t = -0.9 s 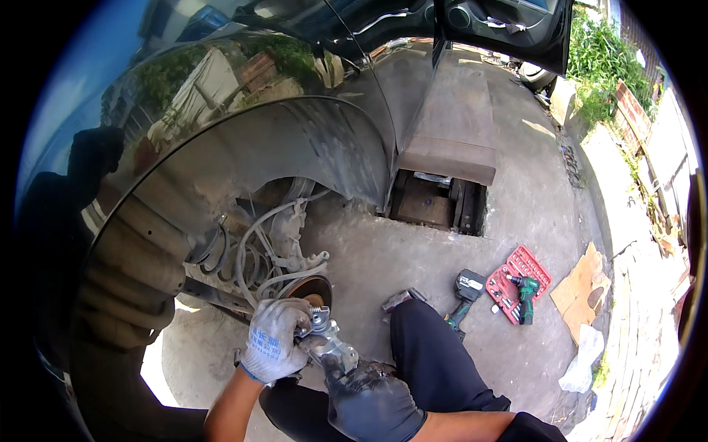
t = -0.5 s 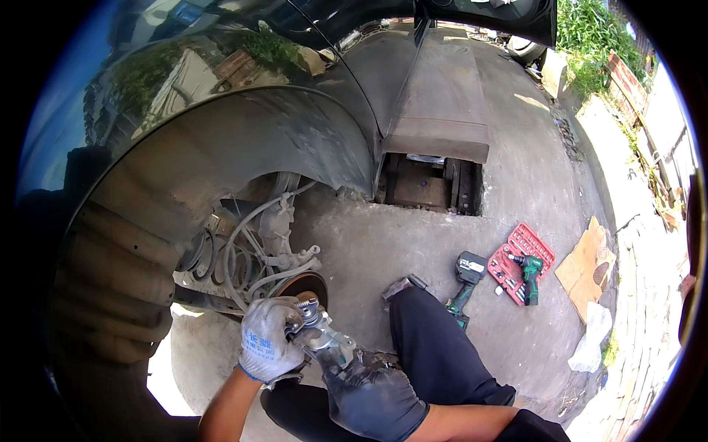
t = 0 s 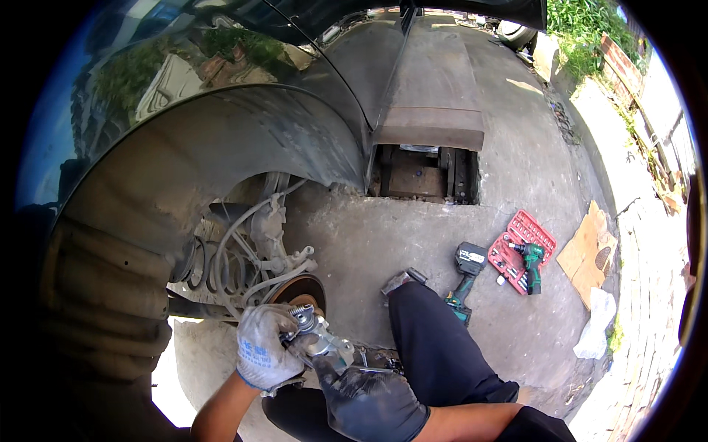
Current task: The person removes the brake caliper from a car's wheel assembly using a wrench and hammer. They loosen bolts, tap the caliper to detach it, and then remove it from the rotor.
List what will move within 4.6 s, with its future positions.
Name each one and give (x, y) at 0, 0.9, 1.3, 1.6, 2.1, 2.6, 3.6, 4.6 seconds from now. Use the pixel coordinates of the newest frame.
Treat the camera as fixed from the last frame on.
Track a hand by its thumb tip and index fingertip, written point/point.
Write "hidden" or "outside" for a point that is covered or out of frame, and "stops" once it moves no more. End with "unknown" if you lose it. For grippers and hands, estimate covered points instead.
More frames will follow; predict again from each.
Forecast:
left hand: (313, 338)/(290, 327) (313, 331)/(293, 324) (314, 332)/(293, 325) (314, 331)/(292, 324) (313, 333)/(294, 324) (311, 333)/(292, 327) (303, 347)/(294, 324) (284, 338)/(280, 284)
right hand: (335, 389)/(322, 359) (338, 386)/(326, 357) (336, 387)/(322, 358) (337, 383)/(322, 351) (339, 389)/(324, 357) (336, 387)/(321, 350) (340, 390)/(333, 376) (339, 385)/(327, 360)

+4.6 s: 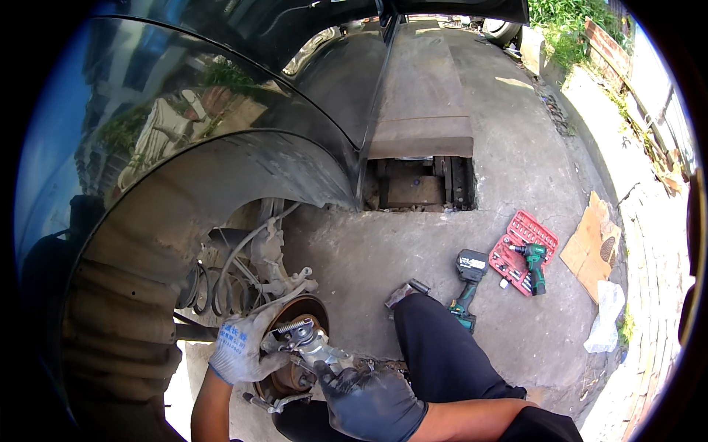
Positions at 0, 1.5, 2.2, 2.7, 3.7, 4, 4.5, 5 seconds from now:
thin metal screwdriver-like tool: (310, 367) hidden (313, 361) (313, 361) (318, 365) (315, 362) (344, 370) (369, 379)
left hand: (285, 355)/(278, 305) (306, 352)/(296, 347) (283, 354)/(264, 324) (287, 388)/(306, 392) (320, 342)/(296, 346) (318, 330)/(281, 318) (281, 371)/(237, 345) (274, 397)/(246, 382)
right hand: (335, 397)/(323, 375) (331, 397)/(328, 384) (340, 390)/(325, 359) (341, 391)/(322, 357) (345, 386)/(330, 363) (344, 385)/(331, 363) (369, 393)/(358, 364) (394, 391)/(376, 374)

